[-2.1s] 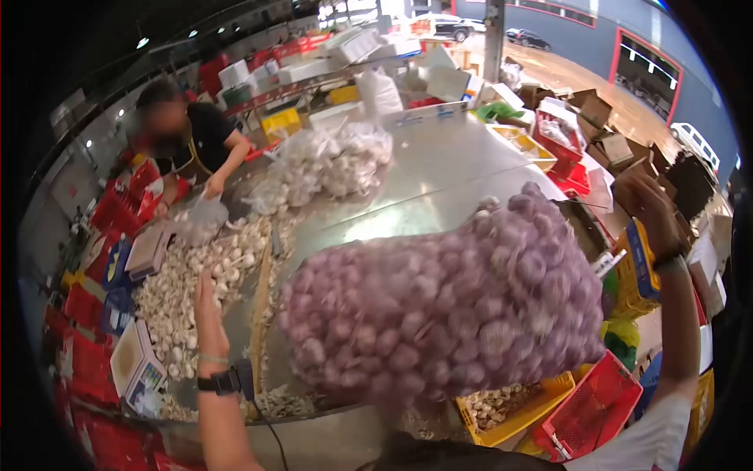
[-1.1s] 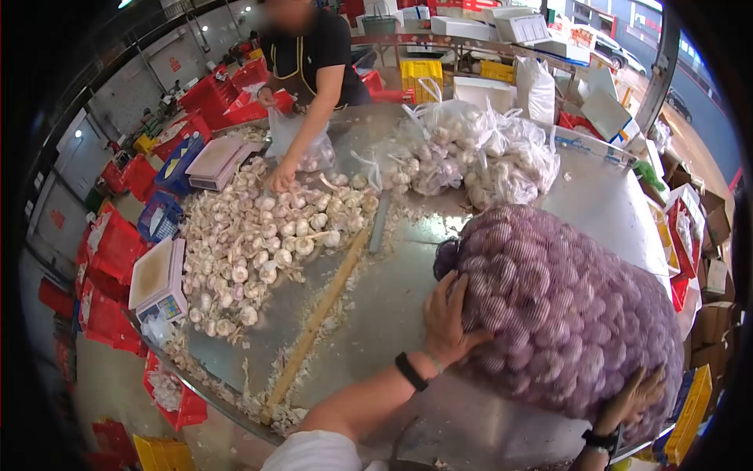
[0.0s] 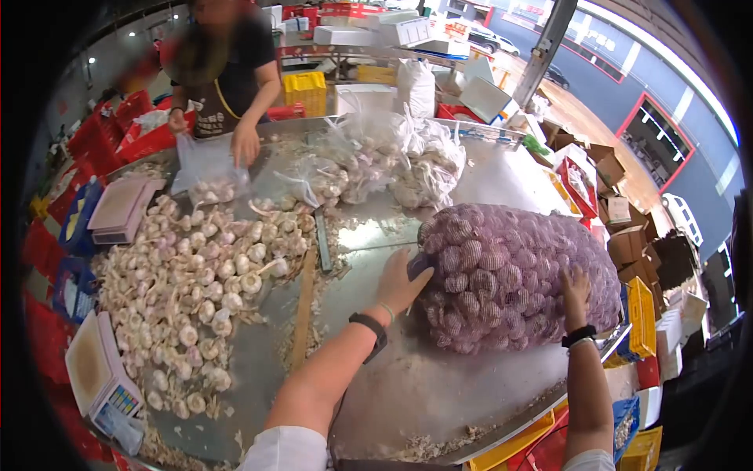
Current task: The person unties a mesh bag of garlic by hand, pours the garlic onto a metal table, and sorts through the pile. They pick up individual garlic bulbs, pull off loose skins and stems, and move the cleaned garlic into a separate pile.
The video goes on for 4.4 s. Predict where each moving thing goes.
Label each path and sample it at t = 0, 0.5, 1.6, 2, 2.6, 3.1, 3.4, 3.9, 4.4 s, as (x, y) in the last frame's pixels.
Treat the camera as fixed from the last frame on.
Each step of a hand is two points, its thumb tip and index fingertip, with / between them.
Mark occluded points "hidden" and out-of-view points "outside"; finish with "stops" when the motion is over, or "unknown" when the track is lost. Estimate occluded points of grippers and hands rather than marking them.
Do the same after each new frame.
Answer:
purple mesh bag of garlic: (515, 277) (509, 280) (506, 319) (499, 320) (511, 320) (521, 321) stops
white tie string: hidden hidden hidden hidden (436, 384) (446, 386) (446, 391) (445, 397) (429, 385)
left hand: (426, 269)/(411, 254) (416, 273)/(413, 276) (419, 374)/(420, 376) (425, 371)/(421, 363) (437, 375)/(439, 370) (425, 366)/(429, 354) (433, 394)/(443, 373) (426, 374)/(426, 363) (435, 368)/(436, 370)
right hand: (565, 271)/(579, 260) (556, 271)/(574, 261) (420, 396)/(423, 380) (433, 401)/(431, 392) (438, 396)/(441, 388) (445, 398)/(444, 396) (458, 385)/(448, 388) (463, 399)/(453, 409) (410, 382)/(409, 374)

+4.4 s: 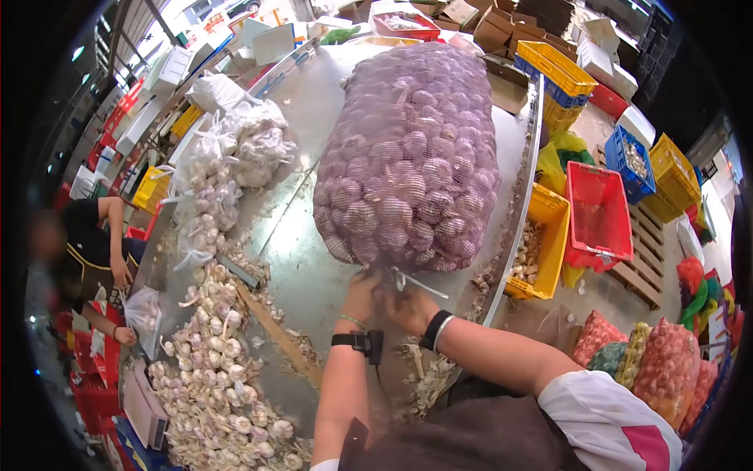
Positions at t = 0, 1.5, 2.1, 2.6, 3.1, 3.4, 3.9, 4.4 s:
purple mesh bag of garlic: (408, 159) (427, 158) (401, 163) (387, 187) (399, 223) (412, 210) (403, 181) (406, 157)
white tie string: (406, 280) (392, 334) (410, 325) (444, 319) hidden hidden hidden hidden
left hand: (379, 268)/(383, 269) (426, 347)/(433, 328) (390, 291)/(390, 289) (393, 289)/(385, 293) (400, 334)/(410, 333) (439, 270)/(442, 263) (401, 276)/(397, 278) (391, 263)/(387, 238)
right hand: (388, 294)/(382, 289) (368, 365)/(369, 362) (413, 375)/(408, 368) (571, 359)/(566, 363) (541, 333)/(540, 317) (384, 321)/(379, 312) (428, 295)/(423, 280) (462, 252)/(457, 229)

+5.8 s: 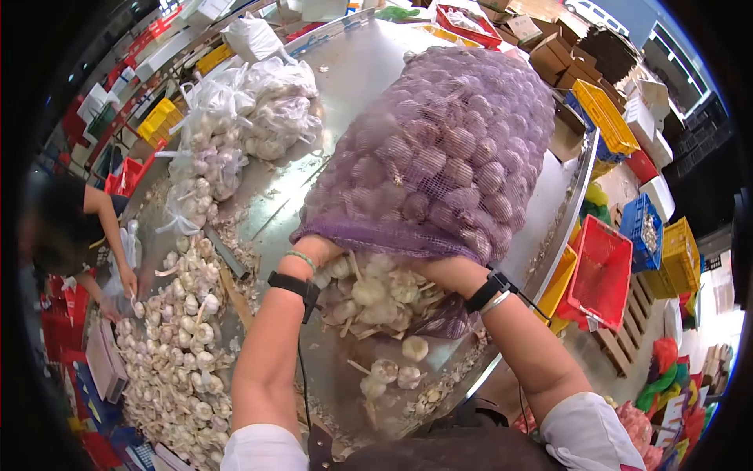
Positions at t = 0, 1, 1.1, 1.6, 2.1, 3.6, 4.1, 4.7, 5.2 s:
purple mesh bag of garlic: (433, 165) (424, 199) stops
left hand: (356, 233)/(354, 222) (353, 392)/(333, 359) (348, 399)/(331, 368) (359, 446)/(353, 413) (293, 380)/(285, 373) (195, 416)/(196, 404) (233, 428)/(207, 409) (165, 369)/(152, 359) (277, 383)/(267, 365)
right hand: (400, 262)/(400, 237) (369, 432)/(376, 375) (370, 445)/(375, 390) (387, 462)/(366, 430) (409, 387)/(407, 377) (276, 317)/(266, 308) (266, 329)/(261, 306) (211, 327)/(202, 306) (301, 327)/(290, 307)

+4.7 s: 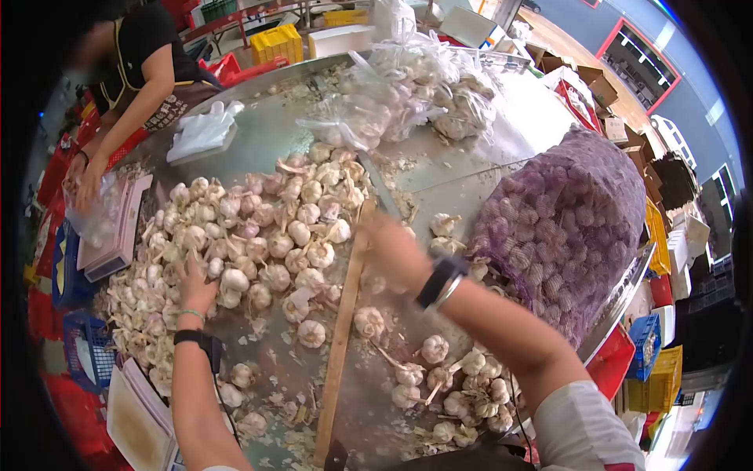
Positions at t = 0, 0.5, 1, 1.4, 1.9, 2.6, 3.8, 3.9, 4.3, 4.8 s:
round white garlic bulb: hidden hidden (424, 325) (402, 315) (417, 317) (417, 317) (417, 317) (417, 317) (421, 317) hidden
round white garlic bulb: hidden hidden hidden hidden (492, 330) (425, 434) hidden hidden hidden hidden
left hand: (210, 277)/(195, 257) (402, 348)/(401, 324) (430, 334)/(431, 317) (426, 327)/(419, 314) (436, 367)/(449, 353) (409, 433)/(433, 420) (338, 388)/(337, 389) (351, 367)/(349, 370) (423, 331)/(432, 310) (355, 378)/(397, 385)
right hand: (362, 255)/(359, 226) (445, 298)/(437, 275) (479, 320)/(478, 302) (477, 356)/(468, 345) (491, 344)/(494, 318) outside/(434, 443) (458, 411)/(450, 397) (461, 418)/(458, 397) (506, 343)/(505, 347) (415, 393)/(404, 349)

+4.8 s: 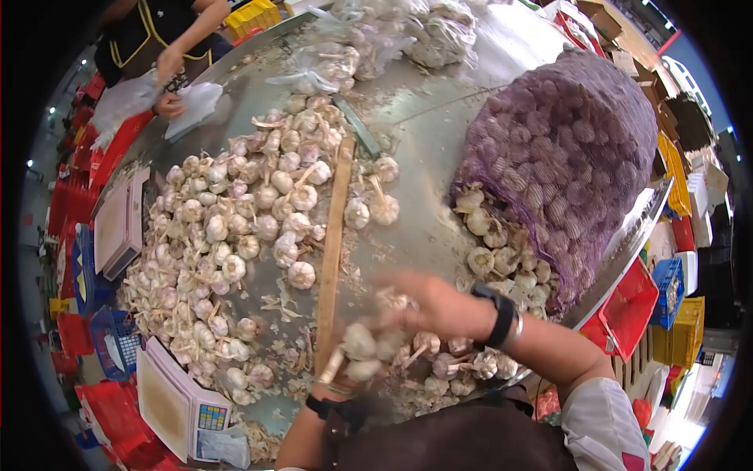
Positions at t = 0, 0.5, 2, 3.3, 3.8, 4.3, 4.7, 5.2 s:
large garlic bulb with thick stem: hidden hidden hidden hidden (506, 335) (528, 363) hidden hidden
left hand: (332, 315)/(380, 321) (311, 260)/(300, 241) (239, 337)/(208, 327) (447, 311)/(460, 259) (450, 382)/(466, 349) (406, 260)/(439, 262) (422, 268)/(451, 268) (483, 317)/(478, 316)
right hand: (383, 325)/(373, 279) (382, 206)/(389, 192) (409, 288)/(388, 264) (483, 417)/(486, 394) (509, 346)/(514, 328) (555, 353)/(531, 338) (425, 415)/(414, 401) (430, 443)/(421, 413)

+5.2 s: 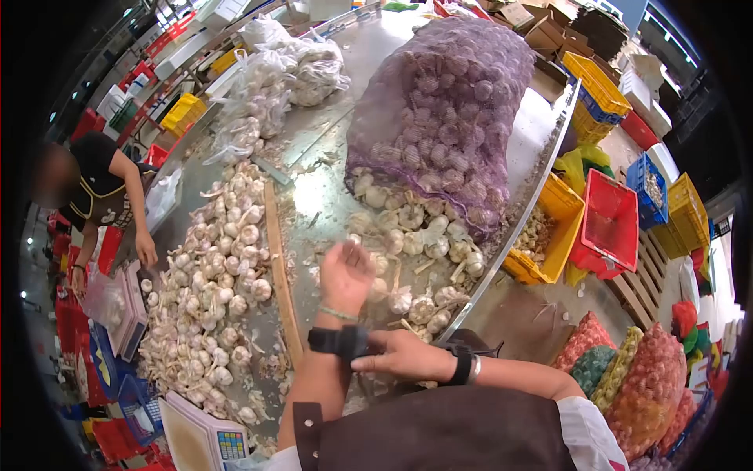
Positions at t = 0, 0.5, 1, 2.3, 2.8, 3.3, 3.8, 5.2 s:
handful of garlic bulbs: hidden hidden hidden (323, 303) (346, 338) (305, 338) hidden hidden
left hand: (373, 252)/(372, 253) (402, 264)/(406, 235) (361, 300)/(366, 285) (303, 291)/(324, 292) (316, 320)/(371, 314) (285, 325)/(308, 312) (333, 314)/(330, 301) (411, 321)/(419, 309)
right hand: (355, 365)/(355, 350) (444, 241)/(435, 221) (420, 269)/(411, 260) (360, 229)/(353, 219) (348, 356)/(323, 316) (388, 325)/(382, 294) (437, 267)/(431, 258) (434, 296)/(422, 285)

